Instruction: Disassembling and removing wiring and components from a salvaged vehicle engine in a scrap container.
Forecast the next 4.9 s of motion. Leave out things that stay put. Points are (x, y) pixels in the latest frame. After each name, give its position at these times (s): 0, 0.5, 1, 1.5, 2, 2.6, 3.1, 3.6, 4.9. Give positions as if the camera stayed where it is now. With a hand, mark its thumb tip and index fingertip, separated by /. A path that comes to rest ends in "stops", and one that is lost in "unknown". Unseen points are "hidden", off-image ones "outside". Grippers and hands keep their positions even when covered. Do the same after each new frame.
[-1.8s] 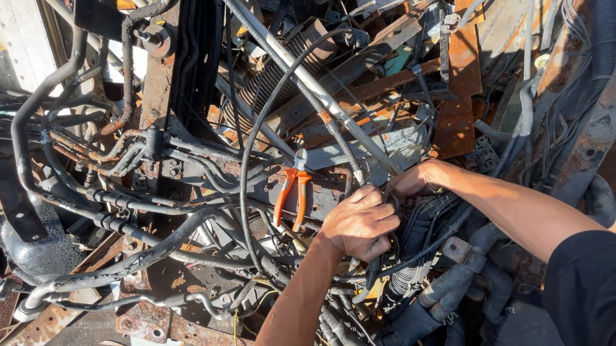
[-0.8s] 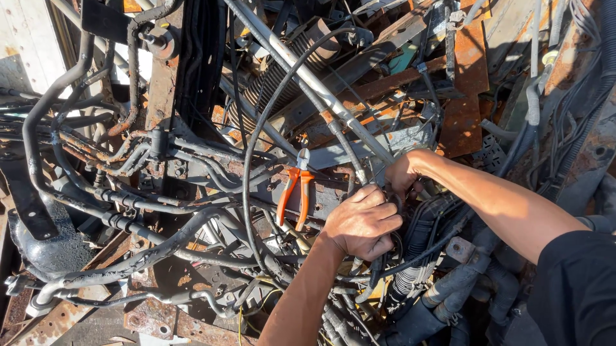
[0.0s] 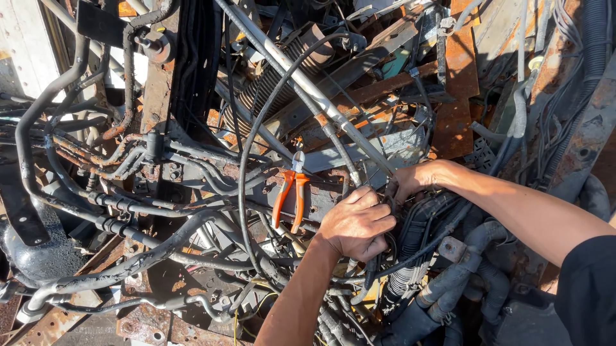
small metal socket wrench: hidden hidden hidden (400, 194) (411, 199) (403, 208) (404, 203) (405, 207) hidden
left hand: (380, 239)/(379, 229) (379, 240)/(380, 229) (378, 240)/(379, 229) (377, 239)/(377, 228) (378, 235)/(378, 228) (378, 234)/(379, 228) (378, 234)/(379, 228) (378, 234)/(378, 229) (408, 223)/(390, 202)
right hand: (397, 209)/(395, 207) (395, 211)/(395, 209) (395, 210)/(396, 210) (401, 204)/(399, 192) (403, 218)/(404, 204) (403, 225)/(400, 216) (402, 217)/(410, 208) (407, 219)/(422, 212) (416, 206)/(413, 200)

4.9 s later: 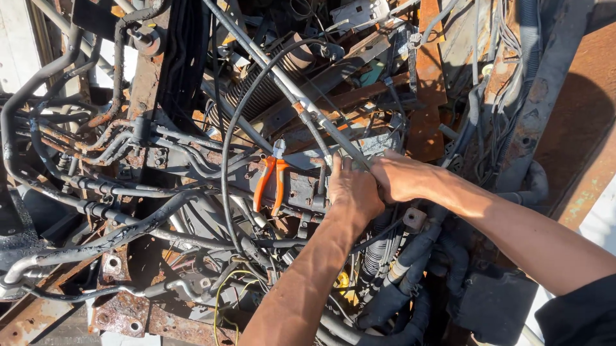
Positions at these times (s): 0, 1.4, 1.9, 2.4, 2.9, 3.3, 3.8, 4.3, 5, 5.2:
small metal socket wrench: hidden hidden hidden hidden hidden (371, 160) (379, 171) (367, 163) (382, 167) (368, 161)
right hand: (385, 190)/(383, 185) (383, 131)/(374, 151) (364, 124)/(355, 143) (350, 128)/(341, 149) (367, 114)/(352, 133) (373, 133)/(362, 140) (374, 172)/(377, 172) (368, 170)/(373, 169) (377, 172)/(380, 171) (367, 167)/(374, 166)

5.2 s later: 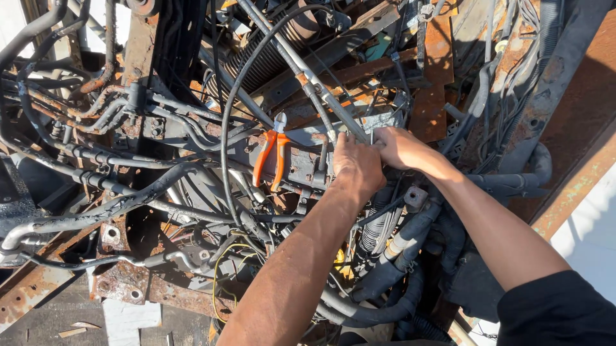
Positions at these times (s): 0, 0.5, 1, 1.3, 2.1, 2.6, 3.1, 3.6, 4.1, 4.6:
small metal socket wrench: (372, 138) (395, 150) hidden hidden hidden hidden hidden hidden hidden (388, 169)
left hand: (377, 181)/(371, 156) (376, 181)/(364, 162) (373, 186)/(363, 171) (377, 184)/(364, 164) (374, 173)/(366, 174) (376, 180)/(368, 174) (377, 178)/(370, 174) (375, 189)/(366, 161) (373, 190)/(359, 177) (374, 185)/(363, 169)
right hand: (371, 145)/(378, 144) (389, 157)/(391, 154) (393, 170)/(388, 159) (391, 174)/(386, 165) (385, 164)/(384, 157) (385, 167)/(380, 155) (412, 187)/(401, 167) (397, 189)/(386, 160) (399, 193)/(388, 164) (399, 166)/(392, 159)

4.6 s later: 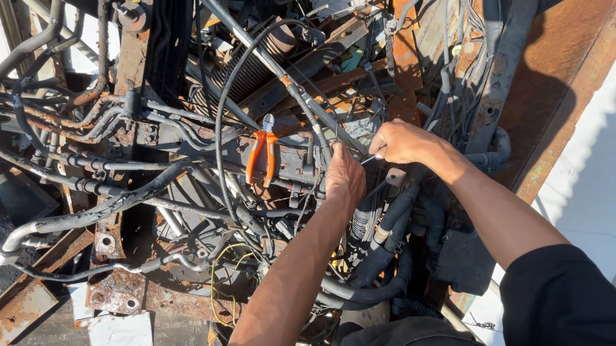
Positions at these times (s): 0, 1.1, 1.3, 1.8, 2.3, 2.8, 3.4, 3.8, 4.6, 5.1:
right hand: (380, 155)/(373, 149) (388, 158)/(379, 142) (379, 146)/(372, 138) (376, 142)/(366, 140) (374, 149)/(370, 146) (374, 151)/(367, 148) (375, 152)/(370, 152) (379, 152)/(375, 150) (375, 152)/(367, 146) (376, 157)/(367, 150)

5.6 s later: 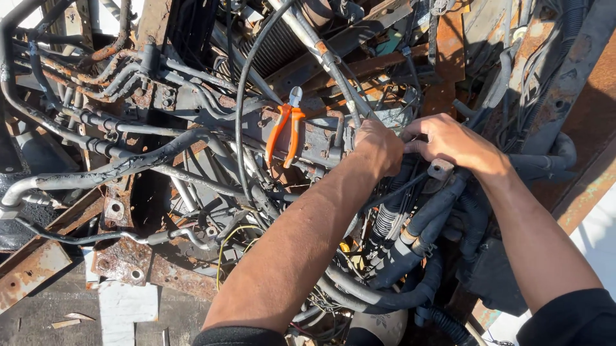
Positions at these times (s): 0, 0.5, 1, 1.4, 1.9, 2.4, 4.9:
small metal socket wrench: (408, 141) (409, 124) (402, 121) (394, 123) (401, 122) (398, 123) hidden
left hand: (388, 167)/(383, 154) (388, 168)/(388, 154) (387, 171)/(384, 153) (392, 167)/(387, 152) (384, 167)/(381, 153) (387, 169)/(390, 145) (401, 129)/(402, 124)
right hand: (408, 153)/(400, 139) (403, 136)/(397, 118) (394, 124)/(393, 121) (387, 126)/(382, 121) (394, 129)/(396, 122) (394, 133)/(394, 124) (406, 126)/(396, 112)

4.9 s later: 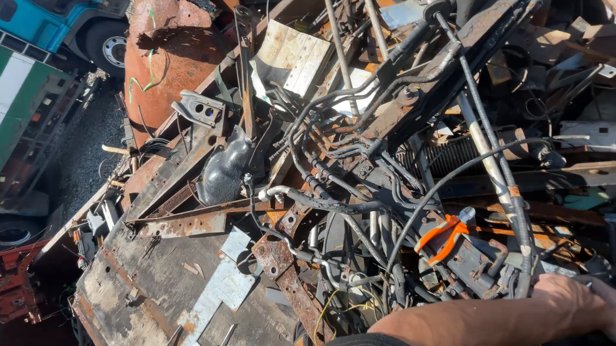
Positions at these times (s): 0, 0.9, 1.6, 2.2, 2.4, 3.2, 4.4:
orange-handled cutting pliers: (449, 234) (449, 234) (453, 230) (442, 233) (435, 252) (428, 286) (415, 275)
small metal socket wrench: hidden (586, 296) outside outside outside outside outside
left hand: (574, 295)/(577, 291) (544, 334)/(549, 305) (480, 253)/(478, 241) (452, 255)/(435, 243) (436, 274)/(427, 269) (446, 315)/(437, 291) (450, 297)/(438, 285)
right hand: (579, 294)/(569, 272) (573, 297)/(574, 293) outside outside outside outside outside

